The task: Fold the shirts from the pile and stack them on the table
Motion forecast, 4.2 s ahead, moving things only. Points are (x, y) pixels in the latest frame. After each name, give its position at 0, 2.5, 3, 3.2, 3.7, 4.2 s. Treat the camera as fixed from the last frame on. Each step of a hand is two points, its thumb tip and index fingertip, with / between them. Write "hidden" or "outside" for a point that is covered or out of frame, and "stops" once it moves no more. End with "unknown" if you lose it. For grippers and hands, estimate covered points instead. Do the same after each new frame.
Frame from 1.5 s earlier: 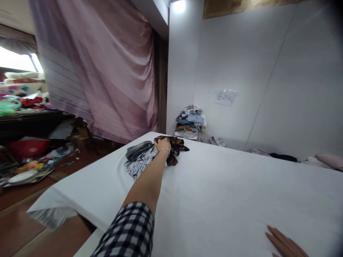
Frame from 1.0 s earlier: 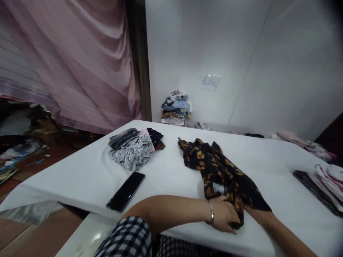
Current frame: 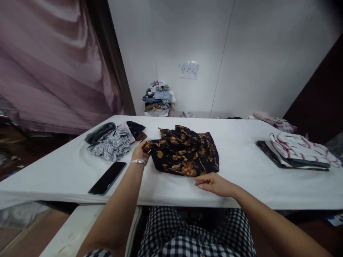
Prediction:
black shirt with gold floral print: (184, 151) hidden (200, 130) (202, 152) (200, 158) (195, 149)

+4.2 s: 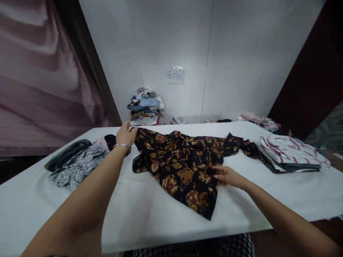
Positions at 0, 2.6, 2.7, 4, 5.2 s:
black shirt with gold floral print: (185, 164) (174, 123) (177, 109) (170, 172) (161, 168)
left hand: (136, 127)/(132, 123) (132, 100)/(138, 102) (116, 83)/(131, 84) (151, 207)/(149, 191) (191, 176)/(190, 177)
right hand: (215, 173)/(212, 166) (229, 105)/(237, 93) (240, 86)/(246, 72) (242, 185)/(241, 168) (219, 158)/(220, 159)

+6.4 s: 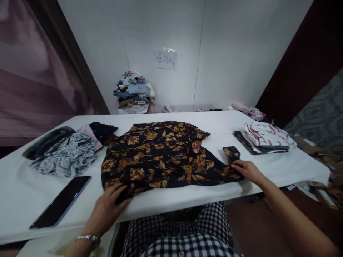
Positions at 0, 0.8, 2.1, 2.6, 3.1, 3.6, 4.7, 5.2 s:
black shirt with gold floral print: (160, 156) (155, 155) (162, 141) (163, 142) (160, 143) (159, 145) (163, 146) (163, 140)
left hand: (129, 197)/(128, 187) (104, 198)/(110, 186) (123, 140)/(121, 145) (120, 155)/(117, 152) (182, 167)/(182, 161) (157, 168)/(177, 169) (135, 181)/(142, 180) (138, 135)/(137, 126)

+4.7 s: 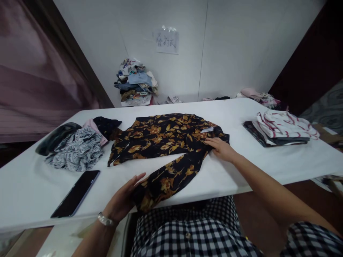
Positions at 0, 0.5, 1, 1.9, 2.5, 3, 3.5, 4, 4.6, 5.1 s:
black shirt with gold floral print: (167, 140) (167, 135) (166, 136) (162, 135) (161, 135) (161, 135) (168, 138) (179, 147) (183, 149) (185, 148)
left hand: (141, 177)/(148, 174) (139, 131)/(138, 121) (133, 137)/(132, 131) (142, 143)/(140, 139) (139, 146)/(139, 142) (146, 159)/(148, 151) (148, 160)/(156, 156) (161, 179)/(162, 166) (155, 173)/(158, 165) (147, 150)/(147, 146)
right hand: (215, 150)/(204, 143) (216, 137)/(211, 136) (203, 147)/(200, 147) (222, 133)/(217, 131) (203, 147)/(201, 140) (213, 149)/(208, 143) (230, 141)/(222, 139) (224, 149)/(217, 142) (197, 163)/(194, 153) unknown

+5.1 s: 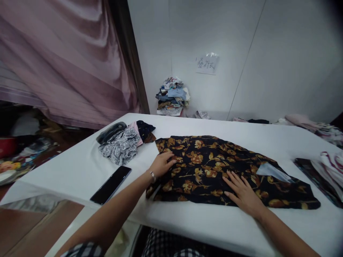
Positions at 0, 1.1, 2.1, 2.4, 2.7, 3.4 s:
black shirt with gold floral print: (214, 170) (196, 163) (201, 165) (202, 164) (201, 164) (207, 158)

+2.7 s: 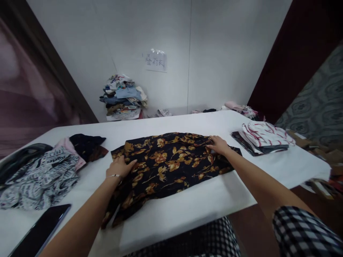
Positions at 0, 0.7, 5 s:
black shirt with gold floral print: (167, 163) (173, 155) (162, 159)
left hand: (136, 159)/(126, 158) (138, 145)/(135, 146) (123, 178)/(120, 172)
right hand: (208, 145)/(209, 136) (200, 137)/(199, 135) (226, 152)/(225, 153)

